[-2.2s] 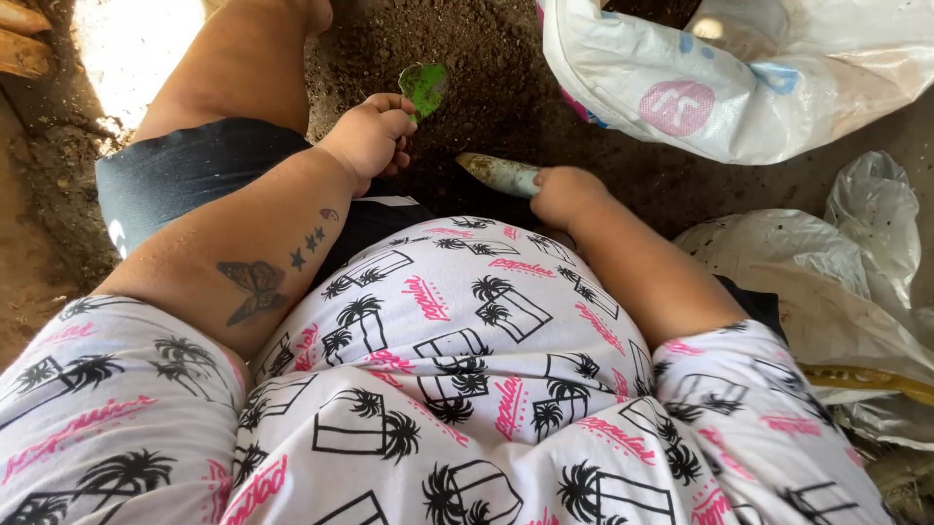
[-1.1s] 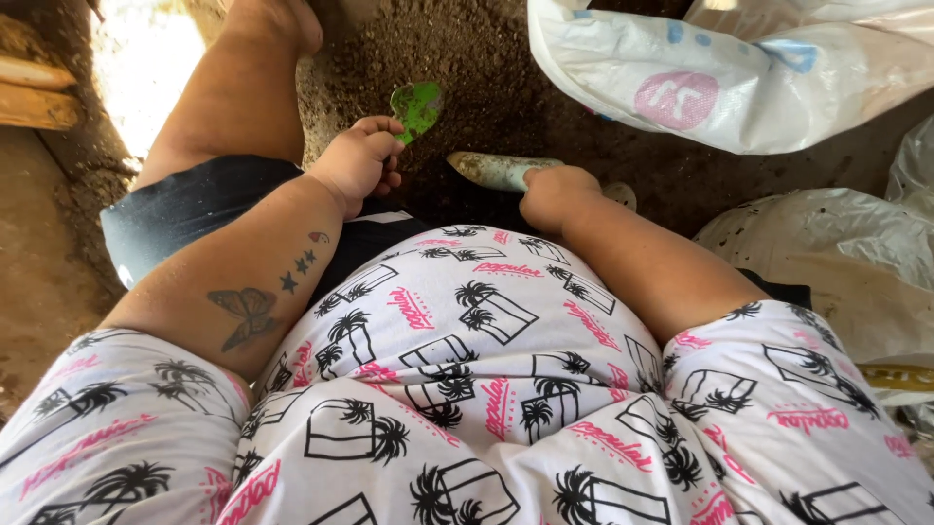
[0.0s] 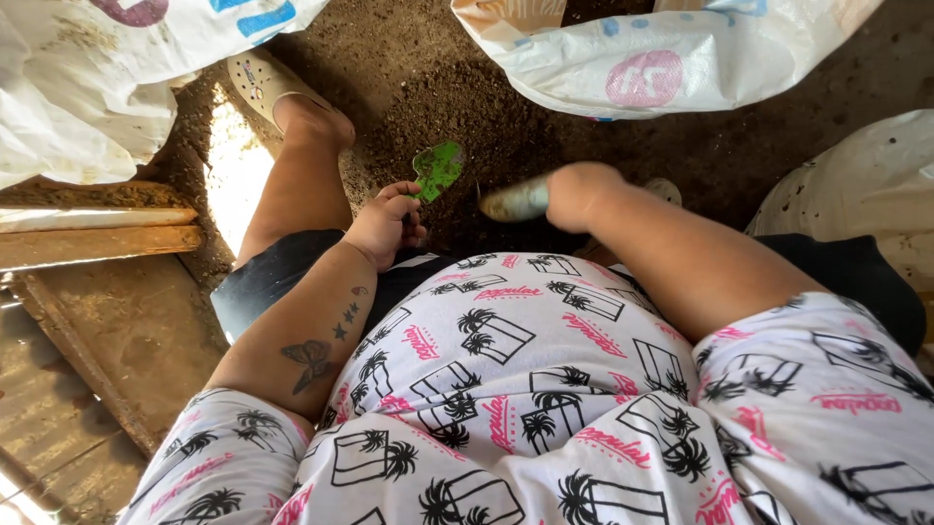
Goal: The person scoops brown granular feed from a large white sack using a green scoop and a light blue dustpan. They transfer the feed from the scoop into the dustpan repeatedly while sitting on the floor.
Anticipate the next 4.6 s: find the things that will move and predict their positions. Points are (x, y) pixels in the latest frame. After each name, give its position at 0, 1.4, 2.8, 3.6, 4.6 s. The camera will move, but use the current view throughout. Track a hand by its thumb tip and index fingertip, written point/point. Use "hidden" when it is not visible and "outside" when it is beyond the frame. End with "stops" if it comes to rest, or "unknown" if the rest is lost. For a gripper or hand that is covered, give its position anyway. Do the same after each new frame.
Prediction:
light blue dustpan: (517, 200) (524, 187) (536, 202) (525, 199) (520, 188)
right hand: (559, 206)/(561, 209) (572, 179)/(576, 184) (576, 211)/(575, 218) (561, 214)/(549, 200) (556, 188)/(559, 184)

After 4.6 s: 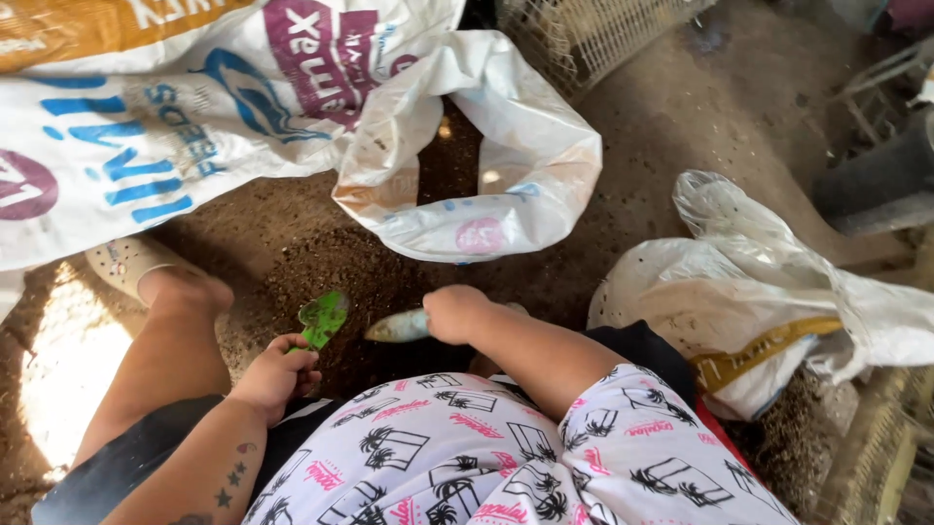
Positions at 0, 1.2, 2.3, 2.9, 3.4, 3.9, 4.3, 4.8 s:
light blue dustpan: (400, 327) (411, 337) (395, 337) (409, 344) (397, 310) (399, 333) (407, 340) (412, 341)
left hand: (318, 354)/(308, 345) (200, 285)/(195, 290) (233, 289)/(241, 283) (318, 363)/(311, 352) stops
right hand: (430, 322)/(432, 319) (445, 327)/(445, 326) (423, 334)/(425, 335) (432, 349)/(435, 349) (423, 302)/(430, 290) (423, 338)/(427, 334) (428, 350)/(430, 341) (439, 318)/(443, 307)

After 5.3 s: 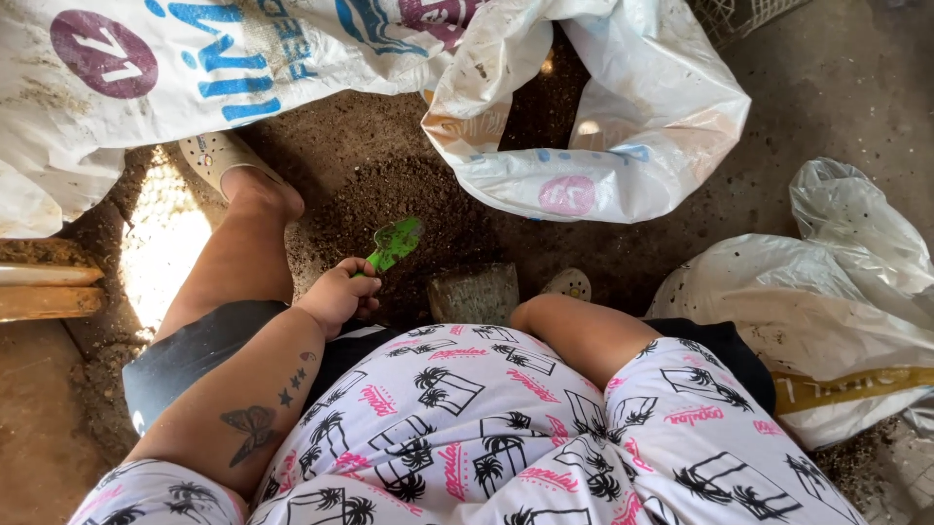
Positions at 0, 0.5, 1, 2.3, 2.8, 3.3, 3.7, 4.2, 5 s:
light blue dustpan: (473, 295) (470, 296) (465, 289) (484, 271) (502, 214) (509, 215) (489, 231) (505, 262) (486, 246)
left hand: (380, 282)/(375, 274) (379, 286)/(372, 278) (372, 289)/(365, 282) (368, 289)/(365, 278) (373, 292)/(373, 278) (374, 280)/(372, 270) (378, 284)/(375, 277) (381, 278)/(377, 268) (376, 270)/(356, 251)
right hand: (518, 332)/(526, 321) (516, 328)/(518, 311) (484, 351)/(482, 337) (491, 346)/(462, 319) (515, 279)/(495, 253) (507, 292)/(514, 266) (504, 277)/(507, 260) (539, 282)/(541, 268) (466, 220)/(510, 275)

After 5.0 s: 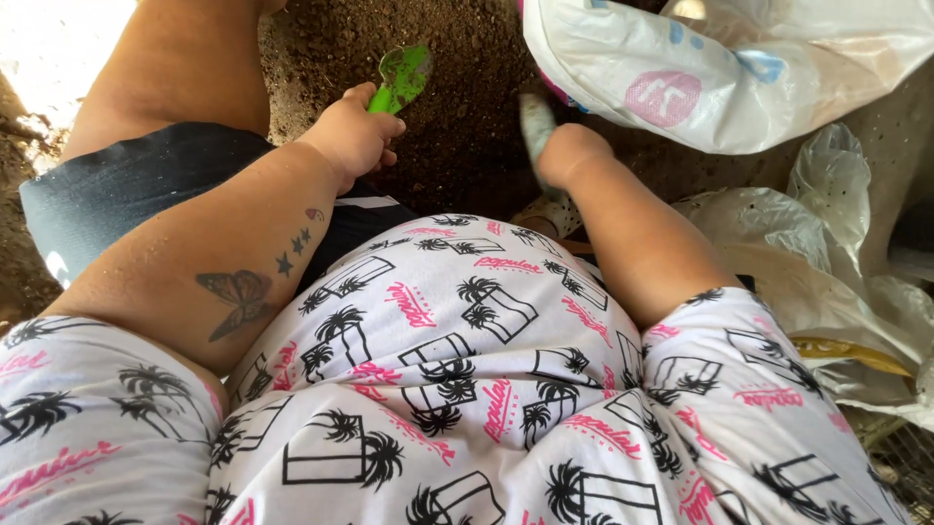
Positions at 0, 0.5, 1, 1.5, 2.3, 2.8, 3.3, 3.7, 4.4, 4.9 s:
small green scoop: (403, 77) (393, 58) (389, 55) (389, 66) (395, 62) (409, 52) (412, 68) (410, 82) (384, 68) (380, 86)
light blue dustpan: (537, 131) (522, 51) (521, 46) (511, 108) (540, 130) (525, 136) (529, 163) (533, 160) (504, 141) (464, 151)
left hand: (394, 124)/(364, 84) (396, 121)/(384, 79) (393, 121)/(350, 80) (389, 120)/(365, 70) (392, 116)/(375, 73) (403, 106)/(394, 71) (374, 110)/(374, 82) (356, 112)/(356, 89) (358, 100)/(353, 102) (365, 96)/(374, 123)
right hand: (530, 89)/(548, 175) (558, 121)/(553, 128) (544, 115)/(548, 128) (542, 146)/(551, 149) (559, 144)/(569, 152) (545, 177)/(545, 170) (556, 210)/(546, 215) (552, 202)/(549, 213) (547, 179)/(546, 189) (517, 189)/(512, 184)

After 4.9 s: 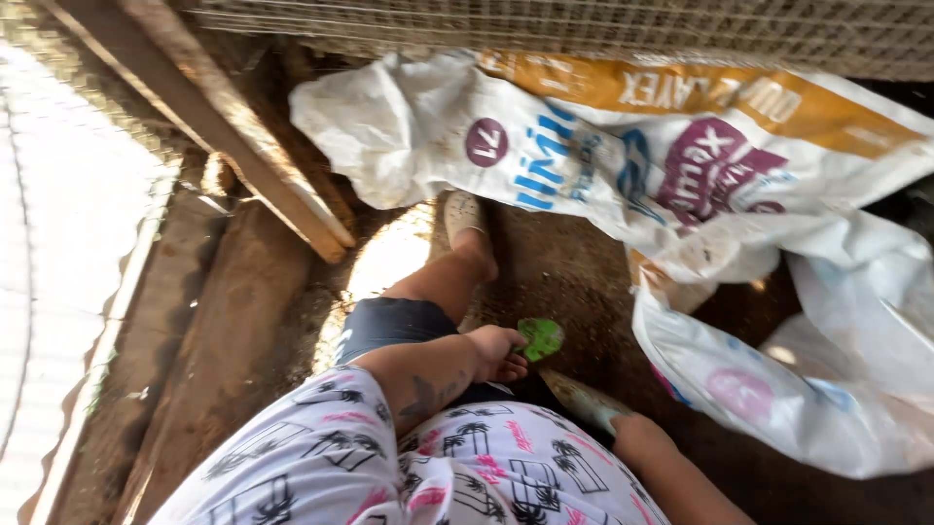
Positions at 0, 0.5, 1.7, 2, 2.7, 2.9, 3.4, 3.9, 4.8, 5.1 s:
left hand: (526, 341)/(524, 359) (526, 345)/(525, 358) (531, 343)/(531, 355) (529, 342)/(529, 352) (528, 349)/(521, 350) (527, 345)/(521, 349) (526, 343)/(522, 347) (522, 345)/(521, 352) (522, 336)/(523, 348) (526, 334)/(525, 336)
right hand: (621, 447)/(618, 443) (636, 426)/(635, 416) (629, 430)/(628, 422) (626, 441)/(626, 434) (614, 446)/(617, 425) (623, 429)/(626, 419) (608, 436)/(612, 431) (621, 422)/(625, 405) (625, 430)/(627, 419) (630, 429)/(631, 418)

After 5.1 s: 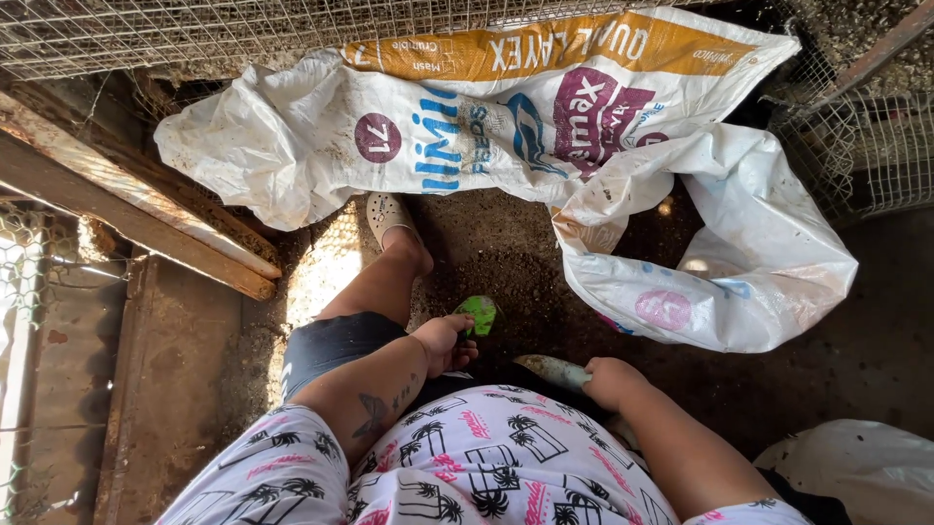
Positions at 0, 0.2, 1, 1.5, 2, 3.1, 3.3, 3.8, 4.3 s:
small green scoop: (474, 315) (475, 313) (480, 316) (486, 318) (485, 292) (494, 303) stops
light blue dustpan: (553, 372) (554, 364) (558, 362) (584, 358) (559, 361) (546, 353) (547, 347) (542, 359) (551, 359)
right hand: (587, 381)/(586, 369) (586, 373)/(587, 367) (589, 378)/(591, 375) (599, 385)/(608, 381) (562, 366)/(575, 376) (575, 376)/(574, 374) (577, 373)/(578, 376) (570, 381)/(569, 381) (585, 368)/(587, 355)

